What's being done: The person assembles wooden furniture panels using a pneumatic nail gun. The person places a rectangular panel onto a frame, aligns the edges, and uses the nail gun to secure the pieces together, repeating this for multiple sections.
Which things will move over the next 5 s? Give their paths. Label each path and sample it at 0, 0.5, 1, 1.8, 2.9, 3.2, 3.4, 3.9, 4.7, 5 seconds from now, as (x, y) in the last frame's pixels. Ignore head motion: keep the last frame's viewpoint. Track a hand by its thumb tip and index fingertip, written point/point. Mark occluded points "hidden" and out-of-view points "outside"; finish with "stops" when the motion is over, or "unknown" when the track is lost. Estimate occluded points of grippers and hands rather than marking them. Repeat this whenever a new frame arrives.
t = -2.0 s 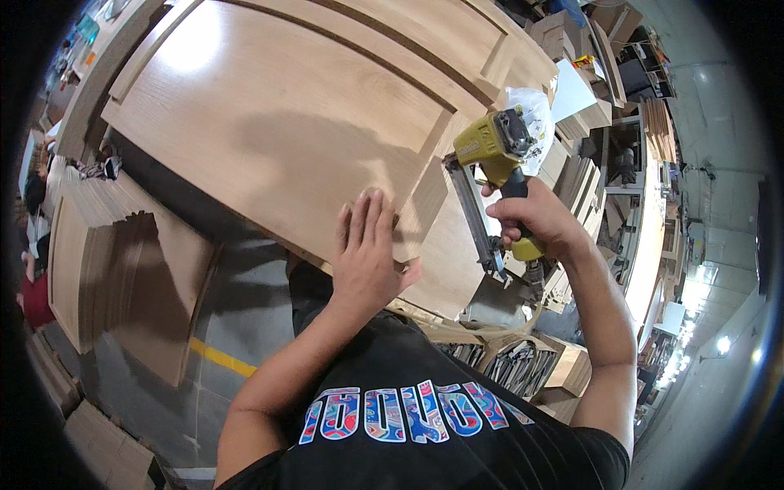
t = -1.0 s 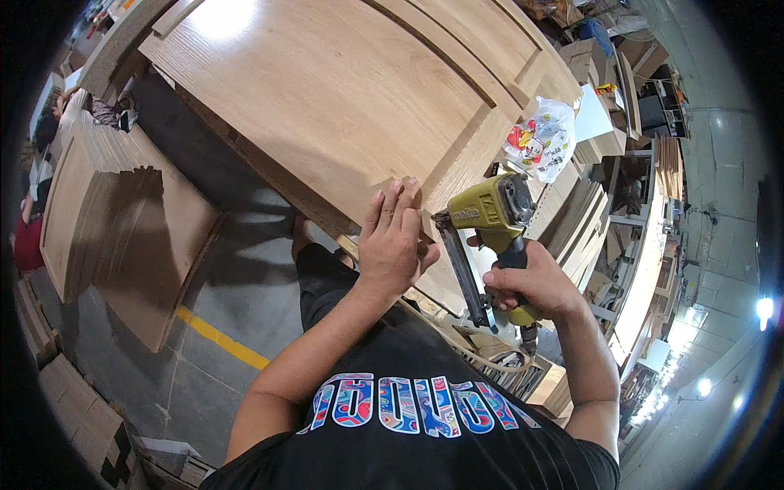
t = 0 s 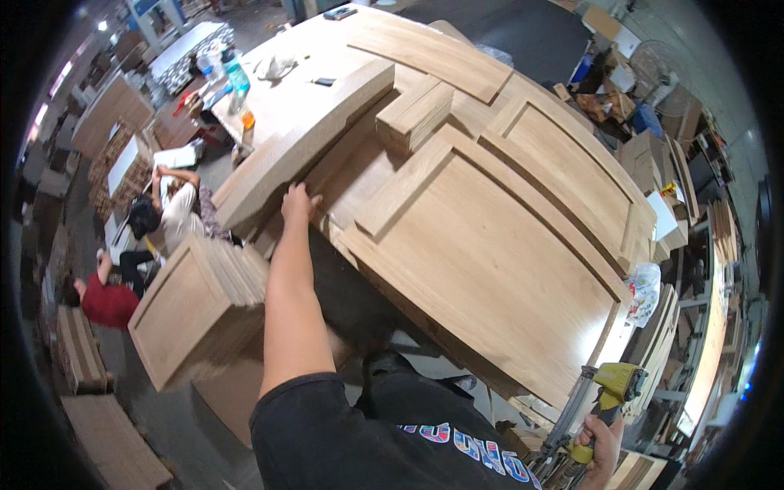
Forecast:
yellow pneumatic nail gun: (603, 402) (564, 391) (592, 437) (582, 457) (580, 401) (581, 399) (581, 400) (591, 428) stops
long wooden strip: (333, 153) (330, 138) (423, 156) (494, 348) (513, 363) (512, 362) (515, 360) (505, 356) (496, 351) (494, 349)
left hand: (315, 197)/(300, 182) (306, 181)/(299, 168) (366, 221)/(364, 174) (404, 306)/(439, 285) (496, 368)/(523, 352) (497, 370)/(524, 353) (498, 372)/(524, 354) (496, 371)/(524, 356) (499, 377)/(525, 360) (501, 378)/(527, 361)
right hand: (591, 416)/(601, 407) (547, 410)/(557, 405) (568, 446)/(575, 444) (567, 454)/(574, 451) (562, 405)/(577, 400) (563, 406)/(578, 400) (564, 406)/(575, 400) (575, 433)/(578, 430) (569, 443)/(571, 434) (571, 443)/(573, 433)

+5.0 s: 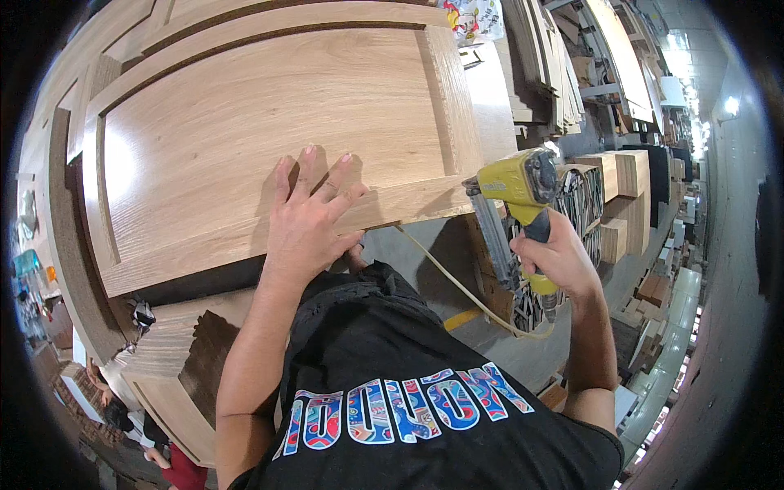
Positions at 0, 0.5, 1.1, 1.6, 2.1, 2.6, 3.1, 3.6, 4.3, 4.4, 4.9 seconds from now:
yellow pneumatic nail gun: (517, 206) (490, 213) (444, 222) (362, 241) (291, 247) (258, 245) (192, 262) (144, 267) (103, 280) (101, 283) (92, 284)
long wooden strip: (294, 225) (285, 227) (285, 228) (280, 232) (278, 226) (282, 223) (274, 212) (239, 215) (240, 210) (238, 209) (233, 199)
left hand: (352, 230)/(359, 191) (358, 229)/(363, 189) (201, 269)/(195, 228) (187, 276)/(176, 242) (189, 268)/(178, 239) (188, 268)/(176, 239) (194, 259)/(167, 210) (136, 279)/(115, 253) (141, 274)/(88, 235) stops
right hand: (513, 244)/(508, 224) (487, 252)/(481, 231) (441, 263)/(438, 243) (354, 291)/(356, 267) (290, 302)/(291, 276) (274, 297)/(282, 271) (212, 300)/(223, 282) (170, 292)/(181, 269) (132, 295)/(136, 261) (129, 296)/(132, 262) (119, 292)/(122, 260)

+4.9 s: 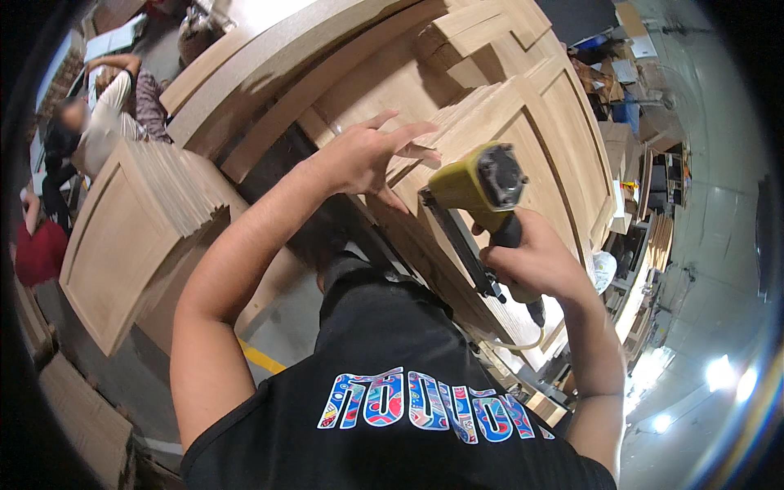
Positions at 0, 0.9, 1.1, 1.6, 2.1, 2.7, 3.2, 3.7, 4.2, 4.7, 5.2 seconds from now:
yellow pneumatic nail gun: (480, 208) (561, 361) (547, 335) (519, 319) (542, 338) stops
framed wooden panel: (527, 190) (527, 190) (527, 190) (527, 249) (604, 288) (617, 222) (595, 171) (588, 145) (565, 137) stops
long wooden strip: (472, 251) (454, 281) (454, 281) (448, 283) (541, 269) (603, 170) hidden hidden hidden hidden hidden
left hand: (407, 208)/(440, 124) (435, 286)/(463, 250) (439, 291)/(477, 269) (433, 281)/(467, 266) (584, 278)/(605, 254) (660, 183)/(679, 187) (526, 41)/(503, 27) (574, 55)/(555, 47) (529, 59)/(517, 49) (503, 98)/(494, 75) (496, 81)/(494, 72)
right hand: (490, 255)/(475, 221) (546, 372)/(556, 363) (532, 348)/(547, 343) (520, 321)/(541, 317) (585, 311)/(595, 300) (603, 302)/(603, 289) (611, 292)/(611, 281) (629, 232)/(618, 237) (603, 222)/(591, 225) (571, 248)/(579, 241) (575, 255)/(585, 244)

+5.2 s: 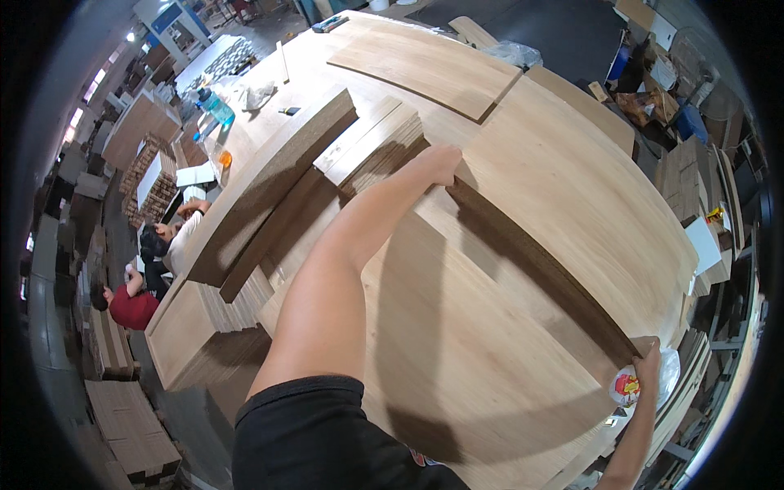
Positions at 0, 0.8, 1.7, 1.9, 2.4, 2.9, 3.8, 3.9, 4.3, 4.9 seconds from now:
framed wooden panel: (576, 208) (578, 203) (588, 219) stops
long wooden strip: (272, 229) (272, 229) (307, 199) (298, 195) (295, 164) (501, 328) (540, 334) (539, 334) (527, 323) (525, 328)
left hand: (446, 179)/(444, 169) (453, 191)/(440, 175) (303, 242)/(295, 221) (288, 236)/(284, 216) (270, 236)/(264, 215) (421, 297)/(450, 287) (475, 294)/(480, 256) (475, 294)/(481, 256) (552, 370)/(561, 327) (568, 393)/(576, 360)
right hand: (636, 358)/(651, 339) (647, 335)/(663, 319) (443, 413)/(476, 396) (420, 404)/(452, 386) (426, 408)/(459, 395) (596, 391)/(606, 389) (606, 393)/(605, 393) (605, 392)/(605, 392) (609, 391)/(604, 389) (607, 401)/(598, 403)

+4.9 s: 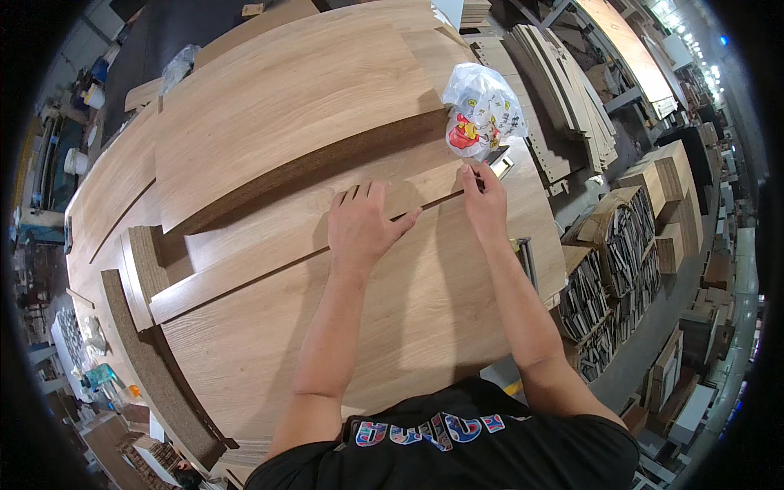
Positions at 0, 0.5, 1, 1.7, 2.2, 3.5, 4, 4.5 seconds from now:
yellow pneumatic nail gun: (523, 257) (523, 257) (523, 257) (523, 257) (523, 257) (510, 259) (549, 210) (488, 182)
right hand: (464, 167)/(464, 176) (463, 168)/(461, 167) (464, 163)/(457, 155) (464, 166)/(464, 162) (462, 172)/(466, 176) (486, 277)/(520, 239) (547, 219)/(545, 213) (497, 200)/(500, 193)

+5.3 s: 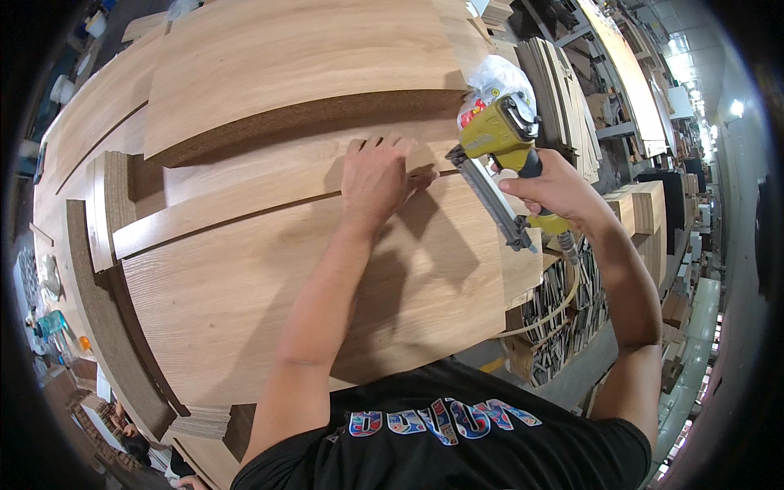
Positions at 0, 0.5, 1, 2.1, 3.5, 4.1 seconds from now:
yellow pneumatic nail gun: (502, 159) (478, 158) (475, 154) (466, 280) (403, 192) (318, 200)
long wooden strip: (294, 187) (287, 188) (288, 183) (281, 189) (253, 201) (244, 203)
left hand: (428, 177)/(411, 149) (429, 178)/(409, 155) (407, 174)/(400, 150) (243, 219)/(238, 182) (247, 219)/(241, 181) (247, 224)/(246, 185)
right hand: (502, 183)/(501, 174) (479, 186)/(483, 177) (482, 180)/(488, 159) (448, 294)/(458, 304) (395, 222)/(399, 202) (313, 237)/(323, 212)

